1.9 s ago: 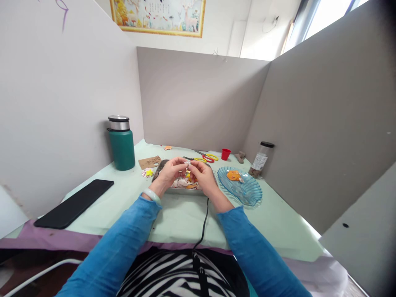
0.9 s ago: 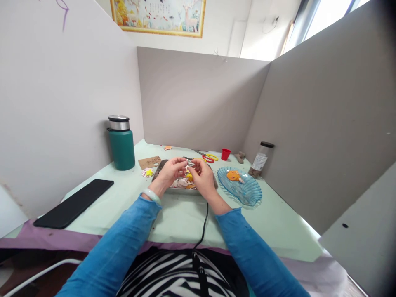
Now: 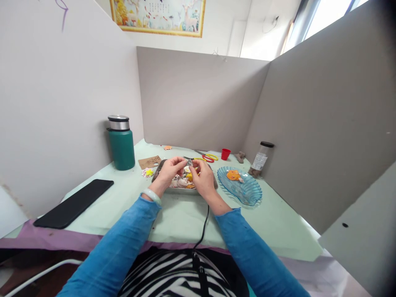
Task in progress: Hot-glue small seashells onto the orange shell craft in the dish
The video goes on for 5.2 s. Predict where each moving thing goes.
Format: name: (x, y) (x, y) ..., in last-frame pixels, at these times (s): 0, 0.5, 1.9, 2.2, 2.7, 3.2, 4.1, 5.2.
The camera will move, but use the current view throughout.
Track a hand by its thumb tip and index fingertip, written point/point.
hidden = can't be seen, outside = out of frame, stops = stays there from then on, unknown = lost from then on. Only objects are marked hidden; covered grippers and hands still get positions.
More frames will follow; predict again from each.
yellow hot glue gun: (190, 177) (190, 177) (190, 177) (190, 177) (190, 177) (190, 177) (195, 169) (207, 158)
small gray-white seashell piece: (190, 163) (190, 163) (200, 159) (239, 167) (244, 175) stops
left hand: (190, 161)/(186, 165) (189, 162)/(186, 165) (187, 159)/(185, 166) (187, 159)/(185, 166) (187, 160)/(184, 167) (187, 161)/(183, 166) (172, 157)/(169, 163) (180, 163)/(181, 159)
right hand: (191, 167)/(192, 163) (192, 166)/(192, 164) (203, 161)/(203, 162) (239, 168)/(238, 169) (248, 177)/(246, 175) (250, 173)/(247, 173) (198, 172)/(197, 168) (199, 165)/(202, 164)

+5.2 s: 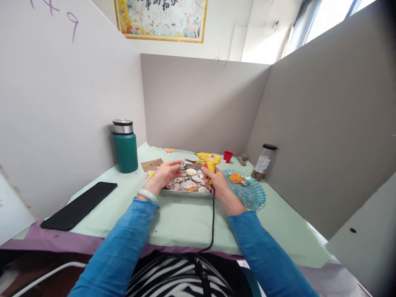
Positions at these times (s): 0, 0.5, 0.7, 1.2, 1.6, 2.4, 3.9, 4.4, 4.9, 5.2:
small white seashell: hidden hidden hidden hidden hidden (188, 167) (196, 171) stops
left hand: (183, 166)/(183, 162) (184, 176)/(187, 175) (176, 179)/(180, 178) (178, 180)/(182, 180) (179, 180)/(183, 180) (190, 171)/(190, 168) (195, 175)/(195, 171) (196, 173)/(192, 173) (197, 177)/(196, 175) (199, 175)/(196, 177)

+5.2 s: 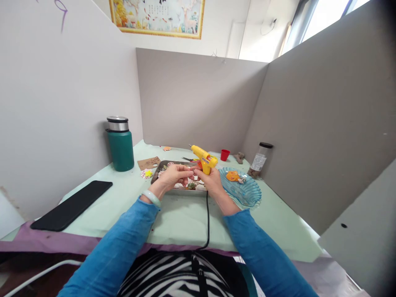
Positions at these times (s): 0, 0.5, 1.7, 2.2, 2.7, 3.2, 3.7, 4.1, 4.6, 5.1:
yellow hot glue gun: (205, 158) (204, 159) (204, 158) (206, 157) (206, 163) stops
small white seashell: (193, 172) (192, 172) (193, 170) (189, 167) (184, 165) (184, 166) (184, 166) (182, 162) (182, 161) (185, 164)
left hand: (196, 174)/(193, 175) (196, 174)/(192, 176) (196, 172)/(191, 172) (192, 170)/(190, 169) (185, 165)/(183, 164) stops
right hand: (194, 170)/(195, 164) (194, 171)/(194, 168) (194, 169)/(196, 164) (199, 164)/(199, 166) (200, 168)/(203, 176) (197, 172)/(203, 179) (197, 172)/(204, 180) (197, 173)/(206, 182) stops

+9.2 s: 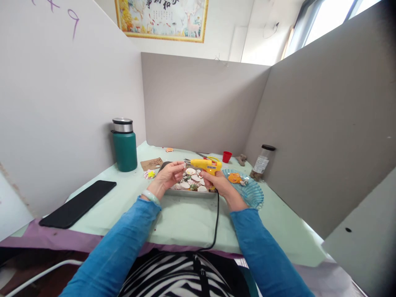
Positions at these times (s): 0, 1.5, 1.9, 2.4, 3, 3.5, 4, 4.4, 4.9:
yellow hot glue gun: (207, 166) (207, 166) (207, 166) (206, 166) (206, 166) (205, 166) (206, 166) (207, 166) (195, 177)
small white seashell: (186, 164) (184, 165) (183, 165) (184, 164) (186, 166) (184, 162) (186, 166) (179, 158) (180, 159)
right hand: (199, 172)/(208, 182) (200, 172)/(208, 182) (200, 173)/(208, 183) (200, 172)/(208, 181) (200, 172)/(206, 180) (199, 174)/(208, 183) (200, 172)/(207, 181) (200, 171)/(206, 178) (196, 177)/(198, 175)

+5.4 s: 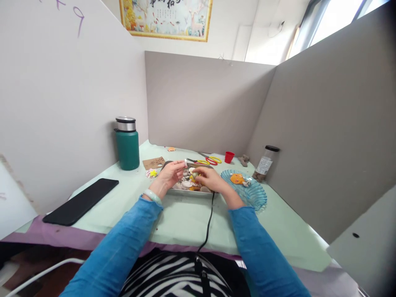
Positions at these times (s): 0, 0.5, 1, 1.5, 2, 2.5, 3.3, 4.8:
small white seashell: (186, 162) (190, 165) (192, 165) (191, 167) (192, 168) (193, 169) (195, 166) (194, 166)
small greenish patterned seashell: (194, 176) (199, 168) (196, 168) (195, 170) (195, 170) (194, 171) (198, 168) (196, 168)
left hand: (189, 163)/(185, 164) (193, 167)/(190, 170) (194, 168)/(190, 169) (194, 169)/(191, 170) (193, 171)/(191, 171) (191, 169)/(192, 170) (200, 172)/(198, 167) (199, 170)/(200, 168)
right hand: (196, 179)/(192, 174) (200, 169)/(198, 163) (196, 171)/(196, 164) (196, 173)/(196, 169) (197, 174)/(195, 170) (196, 174)/(194, 170) (197, 171)/(201, 162) (196, 171)/(195, 164)

